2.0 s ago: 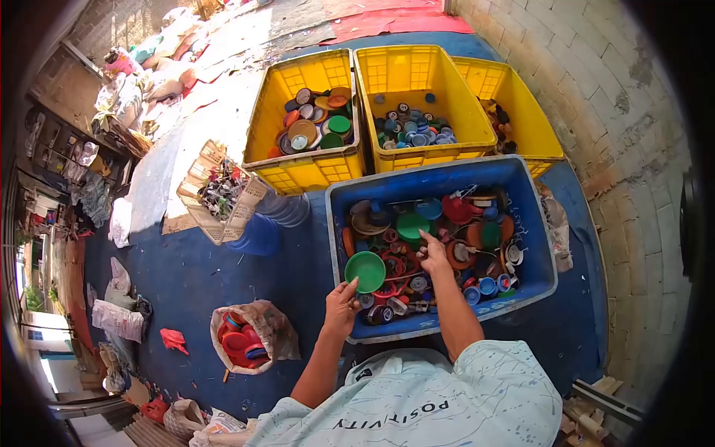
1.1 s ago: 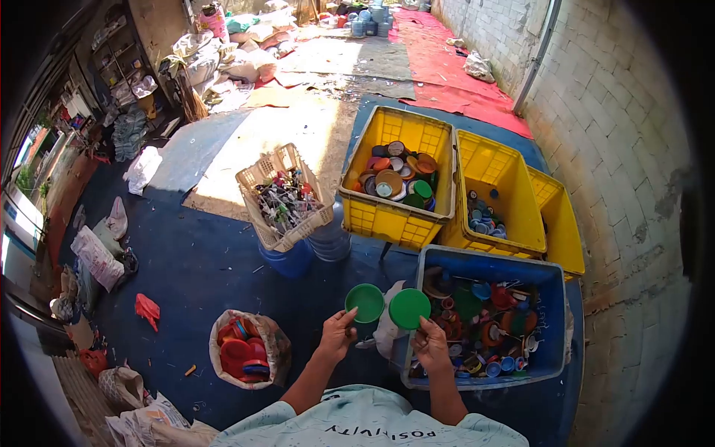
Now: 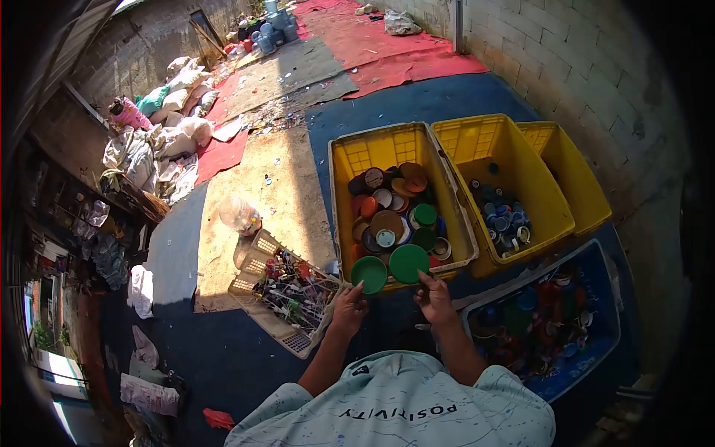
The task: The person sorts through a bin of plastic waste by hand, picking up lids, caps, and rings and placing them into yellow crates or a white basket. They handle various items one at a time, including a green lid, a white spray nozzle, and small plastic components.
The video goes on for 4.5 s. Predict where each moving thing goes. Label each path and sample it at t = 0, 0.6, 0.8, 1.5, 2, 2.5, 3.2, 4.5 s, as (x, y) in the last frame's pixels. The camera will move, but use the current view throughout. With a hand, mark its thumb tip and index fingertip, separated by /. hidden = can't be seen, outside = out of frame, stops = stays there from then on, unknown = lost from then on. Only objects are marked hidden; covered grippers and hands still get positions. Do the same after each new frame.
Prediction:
green round lid: (369, 275) (381, 210) (379, 206) (386, 208) stops
green round lid: (408, 264) (410, 209) (406, 202) (407, 208) stops
left hand: (360, 283)/(360, 286) (373, 207)/(376, 211) (374, 208)/(373, 215) (438, 228)/(441, 230) (519, 374)/(516, 378) (557, 390)/(555, 394) (568, 363)/(565, 361) (556, 359)/(554, 354)
right hand: (422, 273)/(423, 273) (415, 206)/(416, 210) (410, 207)/(410, 211) (461, 254)/(461, 252) (504, 438)/(507, 434) outside (602, 380)/(602, 375) (613, 340)/(609, 335)

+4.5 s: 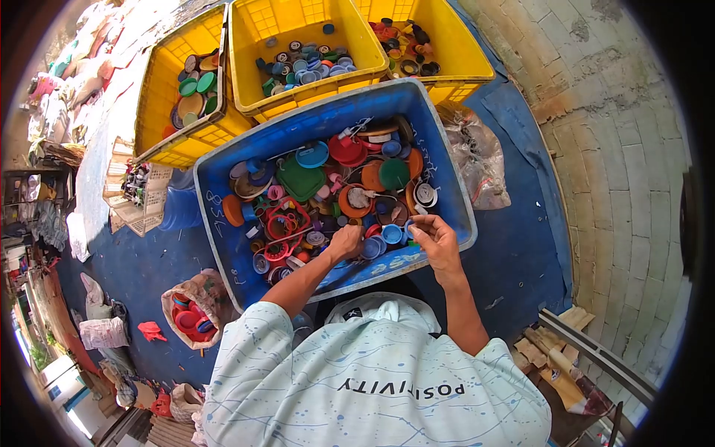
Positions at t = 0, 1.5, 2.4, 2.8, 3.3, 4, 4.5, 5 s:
pale blue cap: (372, 247) (321, 216) (303, 82) hidden hidden hidden hidden hidden
bright blue cap: (392, 234) (382, 213) (353, 74) hidden hidden hidden hidden hidden
purple pump with white tube: hidden hidden hidden hidden hidden hidden (304, 210) (277, 226)
left hand: (362, 241)/(361, 234) (316, 225)/(319, 220) (299, 89)/(301, 91) (275, 86)/(282, 89) (276, 196)/(281, 197) (303, 232)/(303, 226) (305, 217)/(302, 216) (285, 231)/(287, 230)
right hand: (414, 229)/(414, 219) (382, 213)/(388, 210) (357, 73)/(358, 78) (356, 66)/(355, 70) (376, 156)/(375, 155) (392, 189)/(393, 188) (378, 191)/(380, 190) (359, 203)/(363, 196)

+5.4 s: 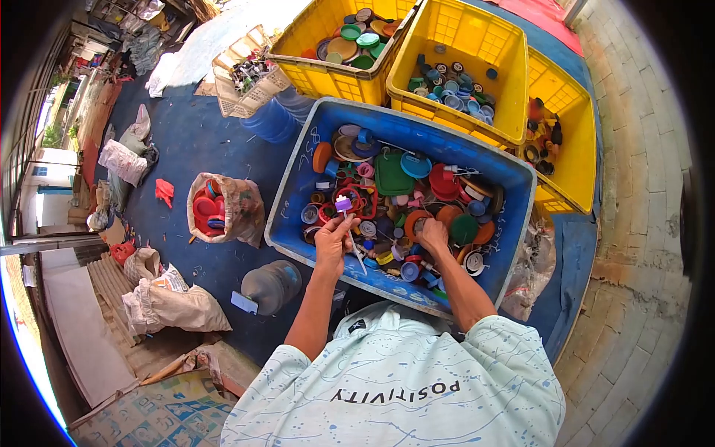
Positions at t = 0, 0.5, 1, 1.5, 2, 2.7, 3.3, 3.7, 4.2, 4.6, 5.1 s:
purple pump with white tube: (343, 207) (292, 239) (199, 241) (192, 193) (198, 123) (207, 64) hidden hidden hidden hidden hidden
white spray nozzle: hidden (397, 217) (240, 228) (210, 183) (216, 117) (214, 62) hidden hidden hidden hidden hidden
left hand: (350, 217)/(353, 217) (297, 248)/(302, 246) (202, 248)/(207, 247) (193, 199)/(198, 199) (199, 128)/(202, 128) (207, 67)/(209, 68) (222, 78)/(226, 81) (238, 88)/(245, 92) (285, 228)/(288, 232) (368, 273)/(369, 275) (332, 207)/(331, 211)
right hand: (421, 230)/(427, 228) (397, 216)/(397, 213) (242, 230)/(244, 221) (212, 182)/(213, 180) (216, 117)/(218, 117) (215, 61)/(215, 64) (224, 86)/(232, 90) (227, 131)/(236, 131) (254, 299)/(262, 294) (329, 337)/(335, 331) (399, 300)/(400, 290)

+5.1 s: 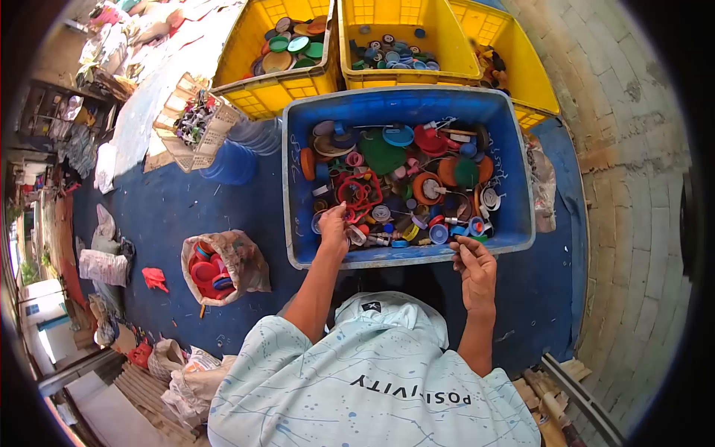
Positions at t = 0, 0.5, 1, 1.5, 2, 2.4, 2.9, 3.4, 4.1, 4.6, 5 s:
red two-handled plastic ring: (354, 194) (354, 194) (350, 200) (332, 213) (316, 223) (314, 225) (327, 195) (423, 148) (475, 150) (483, 84) (483, 89)
red handled plastic ring: (371, 190) (371, 190) (371, 190) (371, 190) (371, 190) (348, 193) (372, 173) (500, 174) (530, 179) (523, 99) (488, 88)
left hand: (345, 202)/(345, 207) (336, 208)/(338, 214) (340, 210)/(342, 215) (320, 226)/(325, 224) (298, 241)/(302, 235) (290, 241)/(294, 236) (298, 210)/(304, 205) (424, 148)/(431, 145) (545, 151)/(544, 150) (553, 84)/(551, 88) (522, 130)/(522, 130)
right hand: (465, 248)/(460, 239) (466, 182)/(457, 178) (418, 189)/(412, 189) (386, 183)/(384, 185) (359, 188)/(366, 182) (353, 184)/(361, 185) (372, 164)/(373, 165) (528, 172)/(526, 172) (581, 178)/(578, 179) (585, 107)/(581, 107) (554, 130)/(550, 127)

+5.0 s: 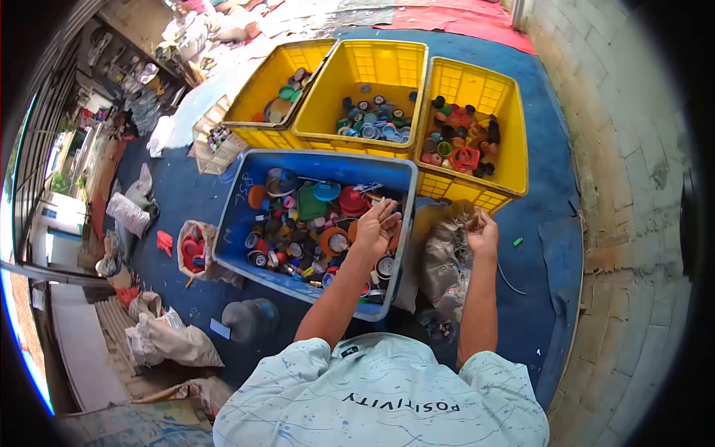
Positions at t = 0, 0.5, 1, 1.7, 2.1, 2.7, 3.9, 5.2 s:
dark green round lid: (375, 238) (375, 238) (375, 238) (373, 241) (367, 240) (358, 243) (306, 228) (240, 172)
sky blue round lid: (326, 191) (326, 191) (326, 191) (326, 191) (326, 191) (328, 191) (258, 212) (219, 177)
left hand: (381, 201)/(388, 201) (285, 228)/(292, 226) (289, 212)/(293, 215) (281, 235)/(287, 236) (289, 230)/(295, 232) (321, 193)/(318, 201) (224, 217)/(227, 219) (189, 170)/(191, 173)
right hand: (483, 210)/(479, 205) (408, 228)/(411, 219) (353, 241)/(359, 238) (375, 235)/(376, 227) (362, 238)/(368, 231) (356, 239)/(356, 239) (280, 226)/(282, 227) (211, 163)/(211, 163)

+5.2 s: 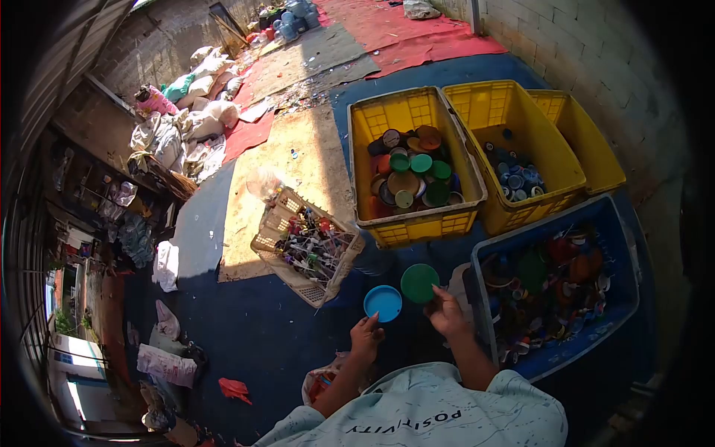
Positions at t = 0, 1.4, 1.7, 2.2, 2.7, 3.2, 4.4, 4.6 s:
dark green round lid: (420, 283) (441, 170) stops
sky blue round lid: (382, 303) (412, 155) stops
yellow plastic ring: hidden hidden hidden (557, 331) (557, 331) (557, 331) (552, 316) (543, 329)
left hand: (376, 315)/(375, 318) (406, 173)/(411, 177) (483, 204)/(484, 210) (539, 325)/(537, 328) (553, 302)/(552, 303) (569, 334)/(566, 333) (555, 317)/(553, 317) (546, 332)/(545, 330)
right hand: (436, 287)/(433, 287) (438, 214)/(439, 216) (473, 284)/(473, 282) (508, 436)/(513, 434) (565, 399)/(567, 395) (623, 327)/(623, 322) (576, 314)/(572, 308) (559, 326)/(558, 318)

